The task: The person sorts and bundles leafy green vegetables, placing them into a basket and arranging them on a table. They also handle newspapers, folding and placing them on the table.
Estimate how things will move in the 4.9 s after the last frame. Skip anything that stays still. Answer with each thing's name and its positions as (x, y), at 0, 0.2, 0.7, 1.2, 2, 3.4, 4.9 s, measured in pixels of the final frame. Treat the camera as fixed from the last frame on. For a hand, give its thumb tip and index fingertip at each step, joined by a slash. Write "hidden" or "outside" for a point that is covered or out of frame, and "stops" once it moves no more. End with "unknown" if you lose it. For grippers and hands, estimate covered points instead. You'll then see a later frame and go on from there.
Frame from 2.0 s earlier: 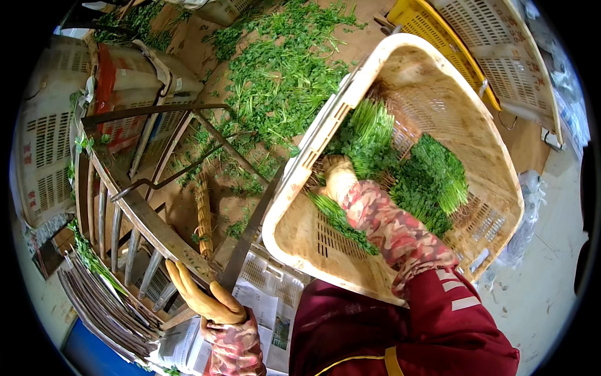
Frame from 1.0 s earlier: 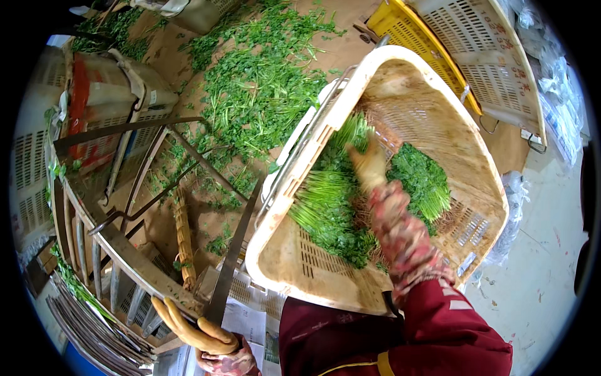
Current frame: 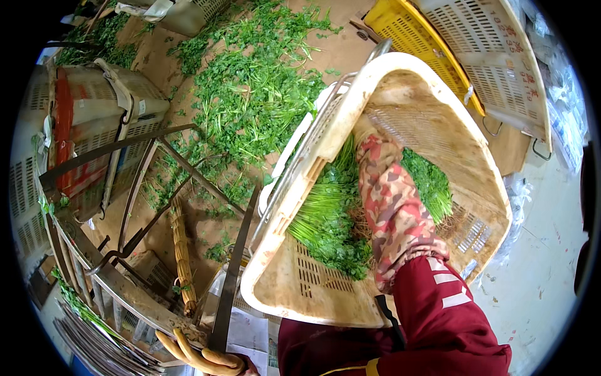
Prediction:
bunch of cilantro with roots: (345, 160) (347, 158) (346, 156) (394, 206) hidden (117, 367) (78, 348)
left hand: (202, 352)/(172, 331) (202, 352)/(171, 329) (204, 354)/(173, 331) (202, 347)/(174, 326) outside (127, 327)/(116, 299) (163, 363)/(159, 344)
right hand: (341, 113)/(351, 115) (347, 112)/(354, 111) (347, 115)/(347, 102) (424, 185)/(425, 179) unknown

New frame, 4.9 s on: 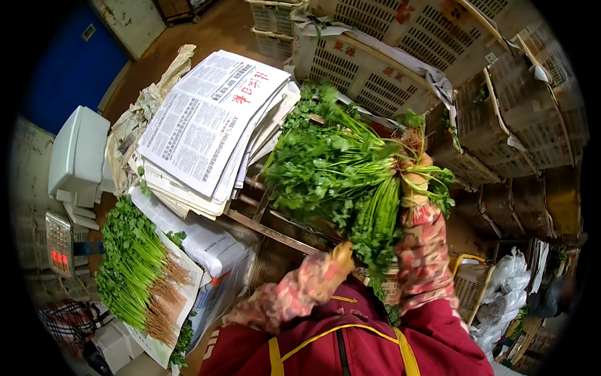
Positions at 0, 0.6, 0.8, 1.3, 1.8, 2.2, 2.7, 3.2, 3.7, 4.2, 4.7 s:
bunch of cilantro with roots: (357, 174) (355, 200) (342, 168) (345, 163) (330, 198) (332, 198) (332, 200) (330, 200) (329, 200) (348, 185) (342, 205)
left hand: (348, 248)/(352, 242) (316, 240)/(320, 230) (323, 241)/(326, 233) (337, 195)/(355, 199) (332, 238)/(342, 238) (340, 244)/(344, 244) (343, 242)/(345, 245) (343, 245)/(342, 246) (340, 239)/(343, 240) (371, 228)/(367, 230) (363, 238)/(367, 243)
right hand: (409, 156)/(400, 148) (382, 181)/(384, 176) (377, 170)/(378, 154) (343, 220)/(339, 205) (358, 256)/(362, 243) (360, 241)/(372, 221) (377, 237)/(377, 225) (343, 234)/(348, 227) (391, 254)/(393, 237) (375, 211)/(376, 208) (364, 226)/(373, 214)

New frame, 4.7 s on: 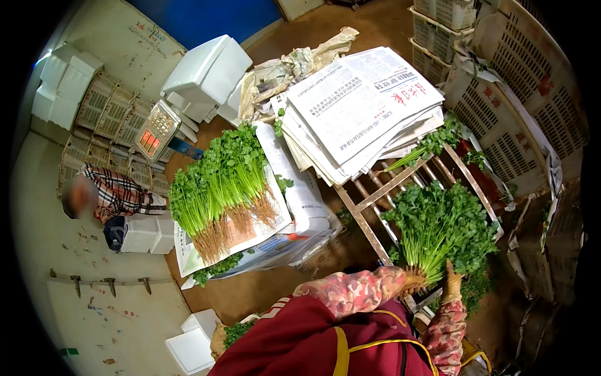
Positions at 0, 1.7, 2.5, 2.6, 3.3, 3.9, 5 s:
small bunch of cilantro: hidden (469, 258) (516, 275) (538, 283) (272, 93) (275, 163) (270, 171)
left hand: (433, 275)/(433, 282) (398, 301)/(391, 299) (430, 265)/(434, 265) (452, 279)/(455, 273) (271, 175)/(271, 167) (246, 170)/(249, 160) (276, 149)/(268, 144)
right hand: (438, 267)/(451, 261) (449, 283)/(450, 279) (495, 314)/(491, 305) (518, 313)/(512, 304) (289, 147)/(297, 133) (267, 192)/(283, 175) (285, 192)/(290, 194)

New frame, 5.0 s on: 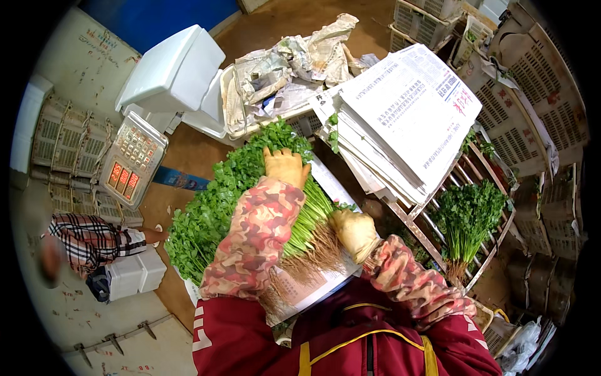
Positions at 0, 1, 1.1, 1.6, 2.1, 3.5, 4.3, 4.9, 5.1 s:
bunch of cilantro with roots: (466, 229) (466, 229) (466, 229) (470, 215) (472, 209) (453, 240) stops
small bunch of cilantro: (305, 197) (292, 190) stops
small bunch of cilantro: hidden hidden hidden hidden (455, 232) (213, 268) (224, 260) (208, 267) (208, 267)
left hand: (306, 168)/(292, 161) (349, 210)/(349, 183) (406, 253)/(407, 226) (465, 237)/(437, 223) (469, 233)/(449, 222) (208, 260)/(201, 261) (206, 250)/(193, 248) (193, 271)/(178, 269) (197, 291)/(176, 284)
right hand: (332, 221)/(339, 222) (430, 267)/(430, 254) (465, 264)/(469, 252) (459, 241)/(458, 233) (469, 237)/(464, 229) (254, 306)/(244, 289) (278, 278)/(280, 268) (302, 274)/(301, 259) (367, 282)/(366, 267)

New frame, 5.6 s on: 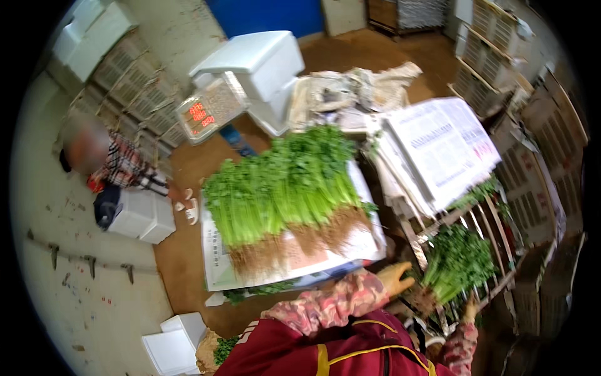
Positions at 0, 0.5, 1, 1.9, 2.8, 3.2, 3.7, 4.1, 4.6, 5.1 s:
bunch of cilantro with roots: (451, 269) (455, 267) (476, 254) (222, 234) (226, 233) (232, 229) stops
cilantro sprig: hidden hidden hidden hidden hidden hidden hidden hidden (207, 242) (199, 230)
left hand: (408, 278)/(407, 263) (443, 266)/(421, 250) (471, 268)/(455, 259) (214, 234)/(211, 234) (207, 228)/(214, 227) (196, 224)/(192, 217) (231, 221)/(217, 208) (191, 234)/(192, 225) (207, 256)/(209, 251) (216, 253)/(217, 254)
right hand: (471, 293)/(472, 288) (456, 280)/(457, 282) (471, 272)/(469, 268) (222, 238)/(239, 226) (215, 252)/(214, 246) (204, 226)/(197, 209) (228, 210)/(227, 197) (221, 206)/(218, 192) (213, 242)/(204, 241) (204, 224)/(199, 222)

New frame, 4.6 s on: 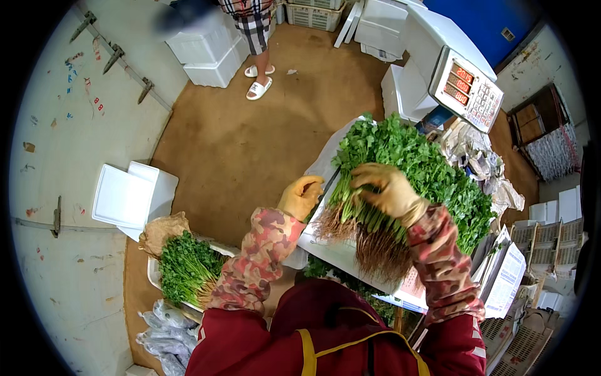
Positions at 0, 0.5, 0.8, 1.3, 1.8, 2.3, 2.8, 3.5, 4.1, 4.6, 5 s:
cilantro sprig: (355, 188) (360, 167) (371, 151) (403, 169) (377, 180) (337, 186) (343, 178) (355, 174) (401, 154) (379, 145) (455, 138)
left hand: (319, 186)/(323, 182) (337, 197)/(332, 195) (334, 203)/(327, 199) (360, 206)/(353, 196) (337, 191)/(330, 184) (331, 188)/(334, 185) (339, 183)/(337, 174) (337, 187)/(338, 180) (347, 202)/(340, 188) (371, 208)/(360, 194) (360, 212)/(360, 196)
right hand: (362, 195)/(354, 184) (376, 170)/(371, 161) (409, 147)/(405, 143) (448, 159)/(442, 149) (362, 192)/(364, 171) (351, 196)/(342, 185) (349, 184)/(342, 169) (359, 182)/(357, 164) (406, 154)/(406, 151) (391, 152)/(392, 150) (461, 121)/(454, 111)

